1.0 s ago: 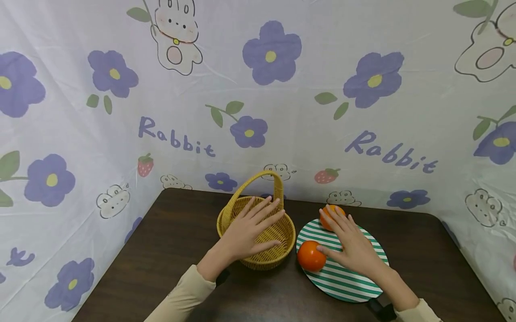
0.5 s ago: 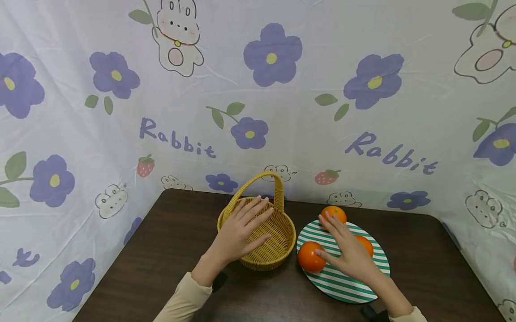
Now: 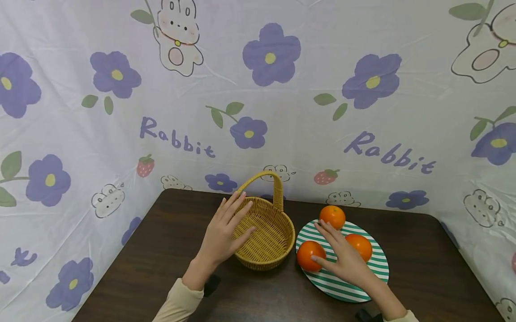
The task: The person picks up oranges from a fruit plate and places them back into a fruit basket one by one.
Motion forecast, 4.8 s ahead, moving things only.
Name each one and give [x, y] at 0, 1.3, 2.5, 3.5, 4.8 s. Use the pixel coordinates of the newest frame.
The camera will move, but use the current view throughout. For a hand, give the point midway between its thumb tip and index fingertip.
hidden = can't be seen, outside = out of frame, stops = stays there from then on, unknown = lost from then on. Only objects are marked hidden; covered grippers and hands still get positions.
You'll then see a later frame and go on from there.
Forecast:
orange: [311, 257] [311, 257] [312, 256] [311, 242] [294, 228]
left hand: [257, 211] [237, 218] [235, 227] stops
right hand: [313, 233] [307, 243] [306, 244] [306, 232] [291, 219]

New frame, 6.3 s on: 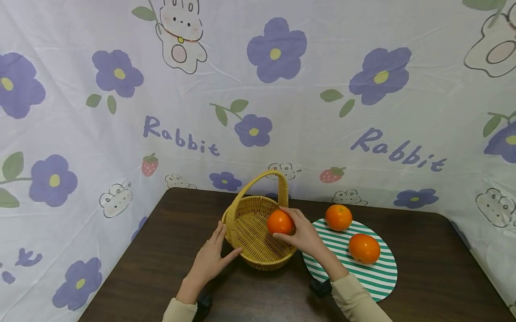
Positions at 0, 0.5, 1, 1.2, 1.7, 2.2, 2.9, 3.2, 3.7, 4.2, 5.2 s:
orange: [281, 224] [275, 222] [271, 223] [270, 222] [267, 218] [265, 217] stops
right hand: [279, 215] [273, 214] [269, 215] [268, 214] [266, 211] [263, 210] [264, 211] [265, 211] [268, 212] [273, 211] [285, 213]

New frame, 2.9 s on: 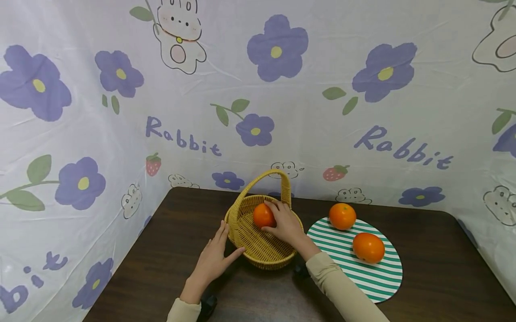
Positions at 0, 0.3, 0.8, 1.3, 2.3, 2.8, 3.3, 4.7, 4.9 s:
right hand: [267, 210] [268, 210] [271, 211] [276, 210] [287, 212] [295, 213] [304, 215] [335, 219] [338, 220]

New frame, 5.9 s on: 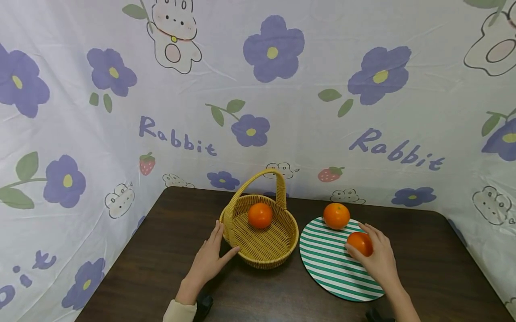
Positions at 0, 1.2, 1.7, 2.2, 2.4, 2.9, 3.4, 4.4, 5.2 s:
orange: [361, 246] [361, 246] [355, 243] [344, 235] [337, 232] [320, 227] [307, 223] [288, 228] [275, 232]
right hand: [348, 228] [353, 233] [347, 231] [337, 225] [331, 222] [315, 218] [303, 215] [285, 218] [273, 223]

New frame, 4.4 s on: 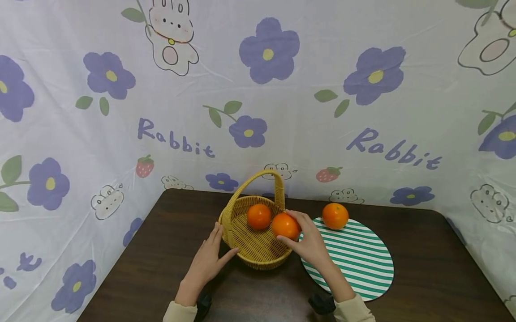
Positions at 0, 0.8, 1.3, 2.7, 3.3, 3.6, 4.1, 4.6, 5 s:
orange: [286, 228] [273, 233] [265, 237] [246, 235] stops
right hand: [283, 218] [272, 223] [263, 227] [247, 226] [246, 224] [245, 224] [246, 225] [250, 226] [253, 226]

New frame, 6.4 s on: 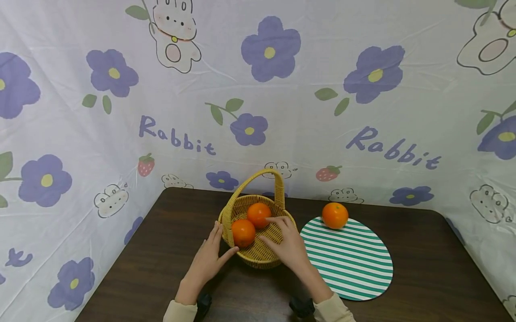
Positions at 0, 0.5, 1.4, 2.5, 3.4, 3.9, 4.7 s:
right hand: [267, 223] [275, 223] [294, 223] [323, 223] [335, 212] [334, 207] [330, 206]

